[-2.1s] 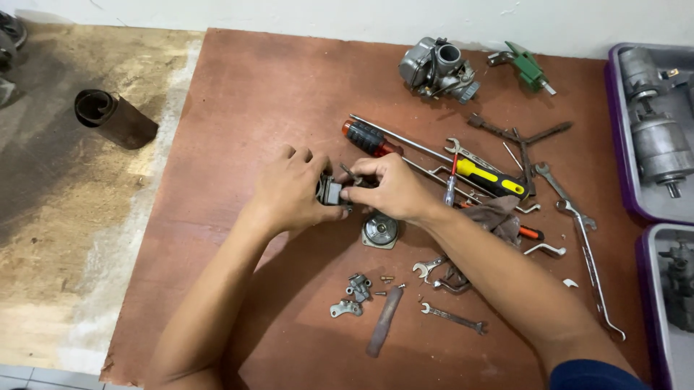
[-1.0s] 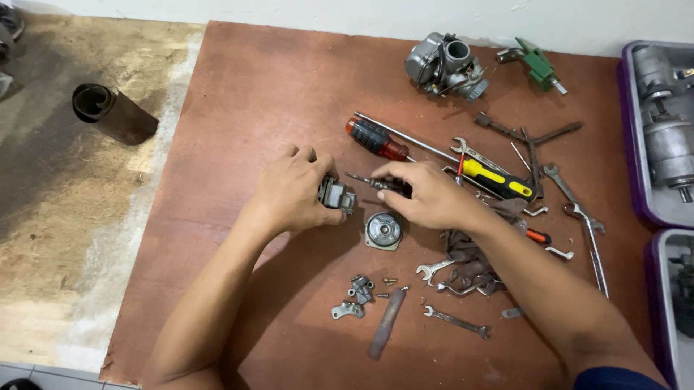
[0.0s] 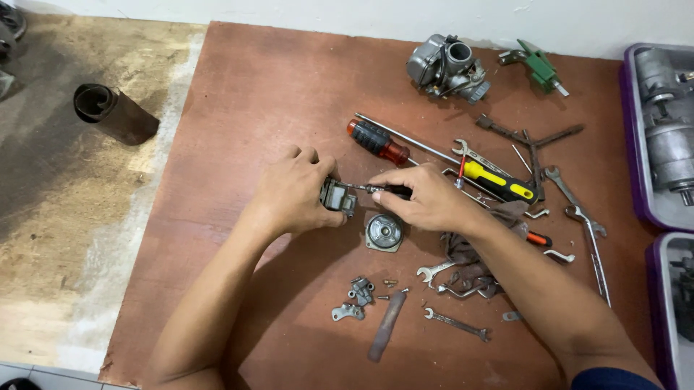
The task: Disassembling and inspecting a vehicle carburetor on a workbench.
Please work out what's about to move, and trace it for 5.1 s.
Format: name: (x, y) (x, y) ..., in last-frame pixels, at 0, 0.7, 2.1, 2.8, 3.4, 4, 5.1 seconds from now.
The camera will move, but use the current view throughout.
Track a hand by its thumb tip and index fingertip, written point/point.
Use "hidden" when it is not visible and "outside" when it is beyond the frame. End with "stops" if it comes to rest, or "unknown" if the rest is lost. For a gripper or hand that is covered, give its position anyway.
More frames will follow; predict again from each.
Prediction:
small black-handled pliers: (388, 190) (380, 189) (363, 190) (371, 175) stops
right hand: (382, 199)/(370, 190) (371, 195)/(373, 183) (356, 189)/(362, 183) (351, 180)/(356, 190) (345, 181)/(346, 180) stops

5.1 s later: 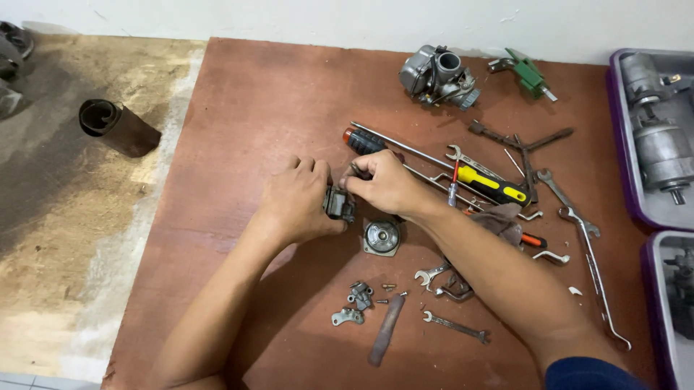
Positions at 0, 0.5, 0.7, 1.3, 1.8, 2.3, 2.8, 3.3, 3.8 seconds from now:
small black-handled pliers: (367, 177) (368, 173) (368, 175) (365, 176) (366, 177) (365, 177) (370, 181) (370, 191) (372, 193)
left hand: (339, 224)/(319, 186) (340, 224)/(319, 186) (339, 224)/(319, 186) (341, 225)/(321, 187) (339, 226)/(321, 188) (339, 226)/(320, 189) (336, 226)/(321, 187) (341, 220)/(317, 183) (329, 239)/(317, 183)
right hand: (347, 187)/(343, 191) (350, 184)/(352, 196) (351, 186)/(360, 201) (345, 189)/(345, 190) (344, 191)/(342, 190) (348, 191)/(343, 190) (354, 199)/(350, 192) (349, 215)/(345, 198) (350, 213)/(348, 191)

